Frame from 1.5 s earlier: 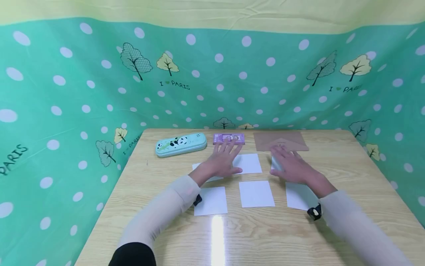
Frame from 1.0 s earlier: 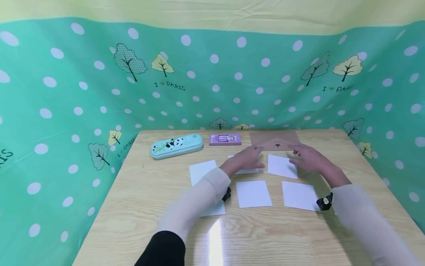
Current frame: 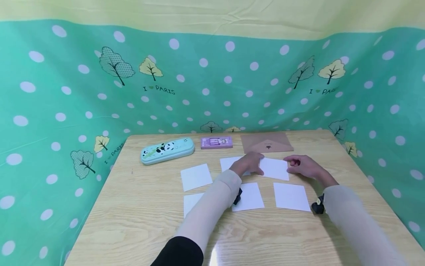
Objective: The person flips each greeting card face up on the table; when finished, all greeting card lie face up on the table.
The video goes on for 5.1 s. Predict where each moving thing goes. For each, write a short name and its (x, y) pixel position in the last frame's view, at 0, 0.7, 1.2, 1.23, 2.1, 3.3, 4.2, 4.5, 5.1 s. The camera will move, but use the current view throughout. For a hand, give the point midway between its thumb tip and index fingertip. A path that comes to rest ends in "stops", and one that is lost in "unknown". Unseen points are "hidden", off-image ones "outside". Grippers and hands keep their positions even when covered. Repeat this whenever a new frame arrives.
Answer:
plum blossom greeting card: (274, 168) (275, 167) (276, 157) (275, 155) (274, 163) stops
left hand: (263, 166) (264, 164) (262, 157) (262, 157) (263, 165) (263, 168) (281, 192) (281, 195) (279, 196)
right hand: (285, 166) (287, 163) (288, 158) (288, 158) (284, 163) (283, 164) (298, 187) (300, 192) (301, 194)

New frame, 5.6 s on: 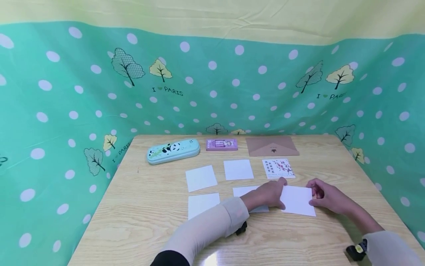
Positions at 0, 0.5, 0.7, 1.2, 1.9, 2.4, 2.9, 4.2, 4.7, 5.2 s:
red calligraphy greeting card: (297, 201) (296, 195) (295, 186) (296, 184) (293, 193) (292, 195) (292, 195) (279, 195) stops
left hand: (286, 197) (283, 190) (281, 188) (282, 189) (283, 199) (281, 201) (281, 198) (228, 166) (225, 169) (226, 169)
right hand: (308, 197) (310, 194) (309, 186) (306, 185) (299, 190) (297, 192) (297, 190) (249, 162) (247, 164) (247, 165)

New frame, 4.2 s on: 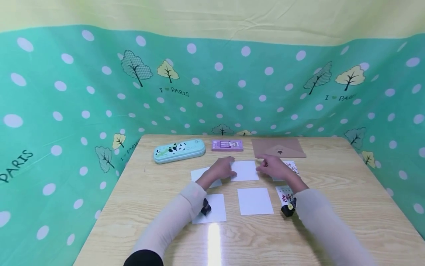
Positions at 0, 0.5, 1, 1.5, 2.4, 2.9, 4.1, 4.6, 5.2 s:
sunflower greeting card: (244, 171) (243, 171) (243, 171) (243, 170) (243, 162) (244, 167) (243, 170) stops
left hand: (234, 167) (230, 170) (231, 170) (230, 169) (230, 165) (231, 166) (232, 171) (233, 174) (238, 196)
right hand: (255, 163) (253, 166) (252, 167) (253, 166) (255, 165) (252, 165) (250, 169) (252, 171) (254, 186)

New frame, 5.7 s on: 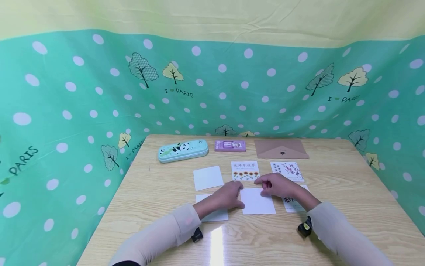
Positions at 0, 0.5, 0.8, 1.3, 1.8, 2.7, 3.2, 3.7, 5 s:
sunflower greeting card: (257, 201) (256, 201) (255, 201) (254, 193) (254, 189) (250, 195) (250, 196) (250, 197) (242, 197)
left hand: (242, 199) (240, 199) (240, 199) (237, 193) (235, 190) (238, 197) (239, 198) (237, 191) (192, 178)
right hand: (256, 189) (258, 191) (260, 193) (263, 187) (265, 189) (257, 193) (256, 196) (255, 188) (215, 171)

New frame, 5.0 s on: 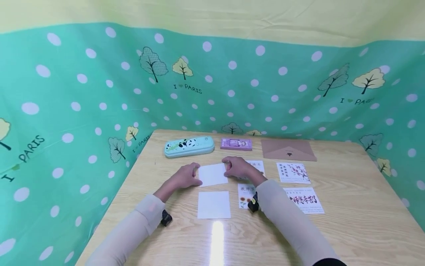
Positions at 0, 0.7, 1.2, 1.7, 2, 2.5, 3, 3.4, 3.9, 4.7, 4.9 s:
sunflower greeting card: (212, 174) (212, 174) (213, 172) (212, 164) (211, 162) (213, 163) (213, 167) stops
left hand: (197, 175) (197, 174) (196, 176) (194, 169) (195, 167) (198, 161) (201, 167) (202, 168) (201, 170) (200, 177) (200, 185)
right hand: (220, 169) (219, 170) (221, 169) (223, 168) (222, 164) (219, 161) (218, 164) (218, 166) (217, 169) (217, 174) (218, 179)

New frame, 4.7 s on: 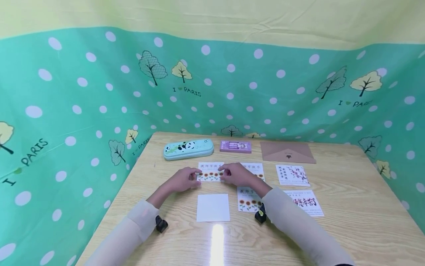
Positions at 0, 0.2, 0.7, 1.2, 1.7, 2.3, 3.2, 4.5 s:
pink flower greeting card: (213, 208) (213, 208) (213, 208) (212, 207) (212, 206) (211, 196) (211, 185) (210, 197)
left hand: (199, 179) (199, 187) (198, 204) (196, 206) (196, 206) (194, 201) (197, 185) (198, 200)
right hand: (216, 176) (217, 181) (215, 195) (216, 199) (217, 200) (218, 194) (219, 187) (217, 199)

